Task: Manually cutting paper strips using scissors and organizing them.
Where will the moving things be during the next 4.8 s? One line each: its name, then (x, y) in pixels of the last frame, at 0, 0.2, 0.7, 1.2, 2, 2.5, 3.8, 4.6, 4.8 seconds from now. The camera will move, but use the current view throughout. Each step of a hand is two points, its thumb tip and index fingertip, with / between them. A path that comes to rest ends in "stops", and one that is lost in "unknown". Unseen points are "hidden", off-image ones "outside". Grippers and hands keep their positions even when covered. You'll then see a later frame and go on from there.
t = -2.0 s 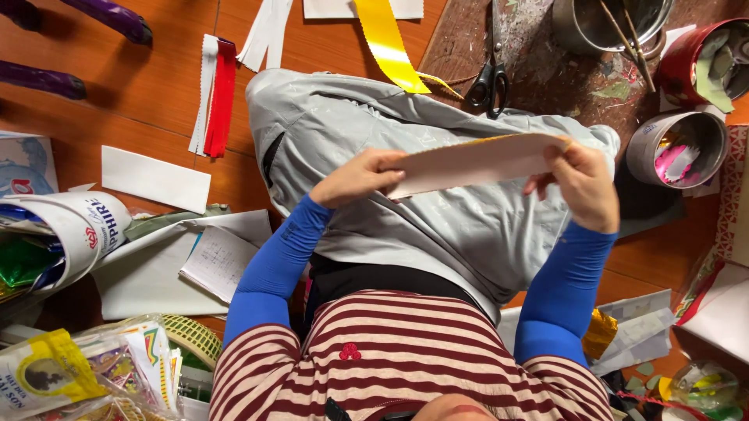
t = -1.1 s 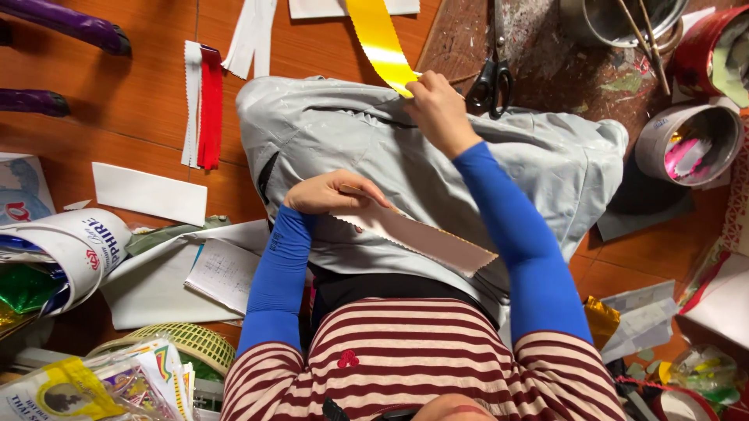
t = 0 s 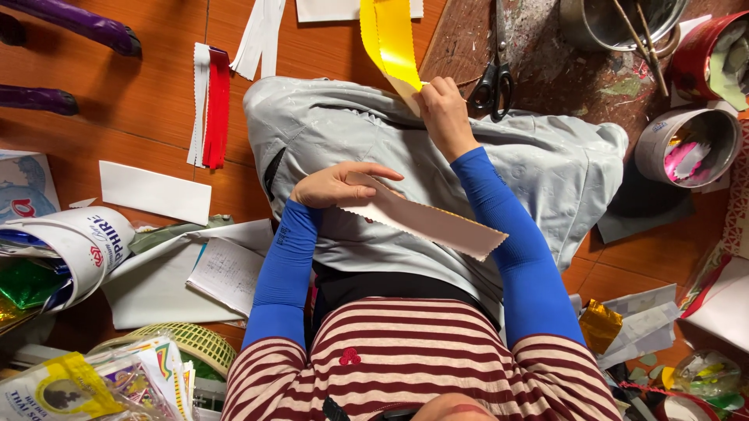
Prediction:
narrow yellow paper strip with white back: (424, 220) (428, 203) (416, 155) (428, 179) (427, 182) (426, 187) (424, 214) (367, 92) (384, 101)
left hand: (374, 194)/(399, 179) (371, 184)/(394, 168) (360, 157)/(377, 138) (348, 194)/(359, 193) (427, 185)/(434, 192) (421, 173)/(435, 197) (371, 224)/(369, 220) outside/(365, 1) (373, 23)/(379, 21)
right hand: (416, 95)/(425, 97) (413, 108)/(419, 95) (487, 144)/(476, 143) (514, 170)/(503, 165) (436, 171)/(427, 158) (426, 166)/(422, 171) (465, 219)/(467, 222) (415, 190)/(409, 200) (481, 91)/(493, 67)

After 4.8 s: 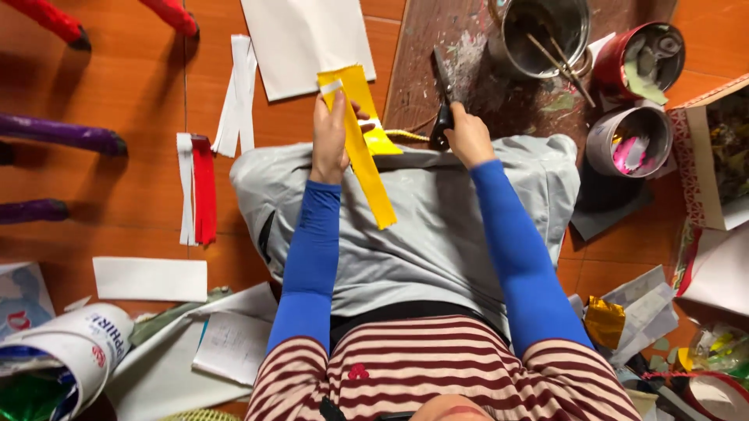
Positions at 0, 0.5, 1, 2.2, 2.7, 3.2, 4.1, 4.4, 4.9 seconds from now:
narrow yellow paper strip with white back: (359, 154) (365, 151) (373, 169) (376, 155) (383, 135) (380, 135) (384, 119) (386, 98) (385, 107)
black-handled scissors: (445, 99) (430, 118) (391, 161) (392, 164) (400, 155) (397, 160) (402, 157) (403, 161) (402, 155)
left hand: (338, 93)/(343, 90) (340, 90)/(351, 83) (365, 103)/(368, 116) (367, 104)/(373, 112) (373, 108)/(377, 118) (370, 108)/(374, 118) (372, 111)/(378, 117) stops
right hand: (446, 130)/(452, 109) (422, 157)/(432, 114) (379, 206)/(392, 153) (380, 198)/(395, 160) (382, 191)/(393, 150) (379, 190)/(392, 159) (383, 189)/(398, 157) (384, 201)/(403, 149) (384, 186)/(398, 156)

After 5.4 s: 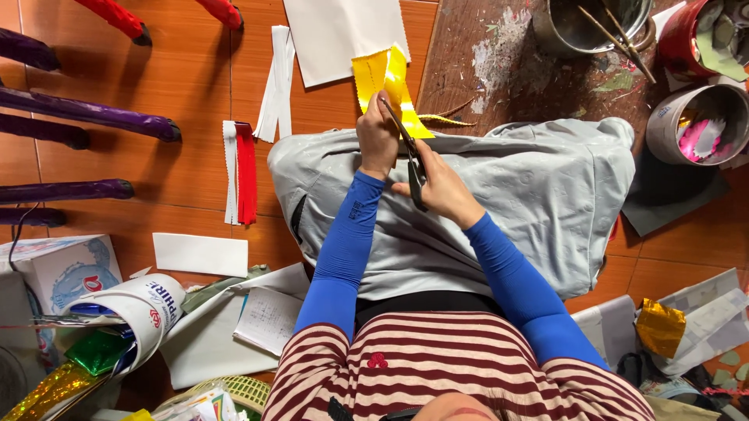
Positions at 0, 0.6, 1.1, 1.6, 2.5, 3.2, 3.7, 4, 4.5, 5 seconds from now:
narrow yellow paper strip with white back: (392, 89) (399, 76) (388, 80) (385, 85) (391, 89) (381, 81) (233, 68) (205, 136) (199, 157) (199, 157)
black-handled scissors: (410, 147) (411, 138) (403, 148) (406, 150) (408, 151) (419, 153) (450, 147) (452, 145) (495, 68) (477, 66)
left hand: (384, 95)/(392, 102) (387, 95)/(395, 103) (376, 91)/(388, 95) (377, 92)/(387, 98) (375, 93)/(386, 99) (369, 82)/(384, 84) (210, 102)/(192, 84) (182, 165)/(172, 154) (275, 88)/(260, 71) (365, 90)/(321, 67)
right hand: (394, 187)/(414, 137) (398, 179)/(411, 138) (391, 180)/(405, 152) (391, 189)/(413, 140) (391, 192)/(413, 142) (399, 192)/(415, 145) (418, 201)/(424, 155) (418, 203)/(424, 160) (477, 105)/(481, 77) (444, 110)/(441, 82)

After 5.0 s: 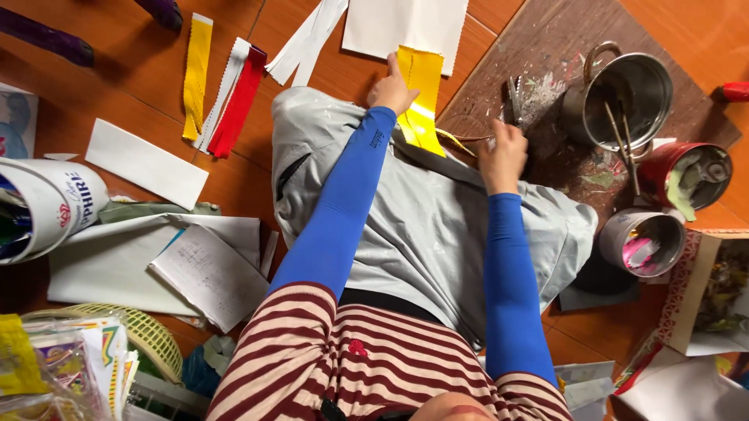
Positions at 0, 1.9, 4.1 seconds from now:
wide glossy yellow paper strips: (419, 98) (239, 82) hidden
left hand: (417, 91)/(386, 50) (224, 92)/(219, 59) outside
right hand: (484, 144)/(495, 119) outside (499, 165)/(503, 150)

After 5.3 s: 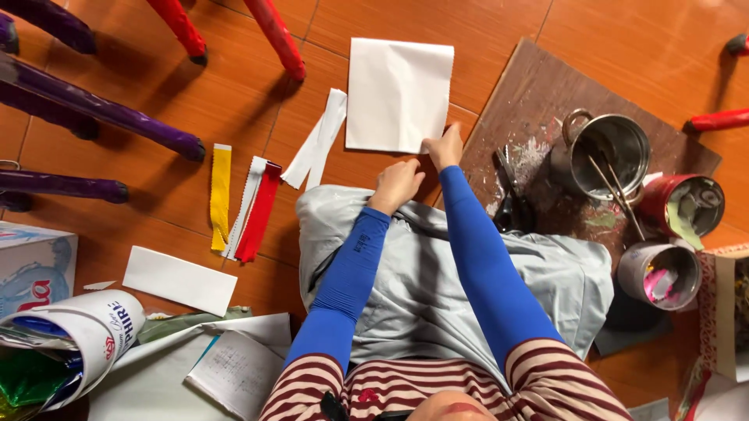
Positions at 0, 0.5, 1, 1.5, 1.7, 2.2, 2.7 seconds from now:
black-handled scissors: (511, 193) (511, 193) (511, 193) (498, 177) (490, 173) (446, 213) (431, 192)
large white paper sheet: (399, 96) (429, 75) (397, 89) (395, 117) (394, 120) (390, 114) (399, 122)
left hand: (421, 173)/(415, 168) (433, 165)/(430, 171) (403, 126)/(410, 123) (394, 146)/(398, 143) (401, 150)/(400, 147) (406, 145)/(401, 140) (413, 153)/(407, 148)
right hand: (427, 139)/(446, 128) (456, 136)/(462, 125) (482, 153)/(479, 147) (498, 208)/(511, 172) (485, 195)/(503, 171) (448, 223)/(434, 216) (419, 202)/(421, 194)

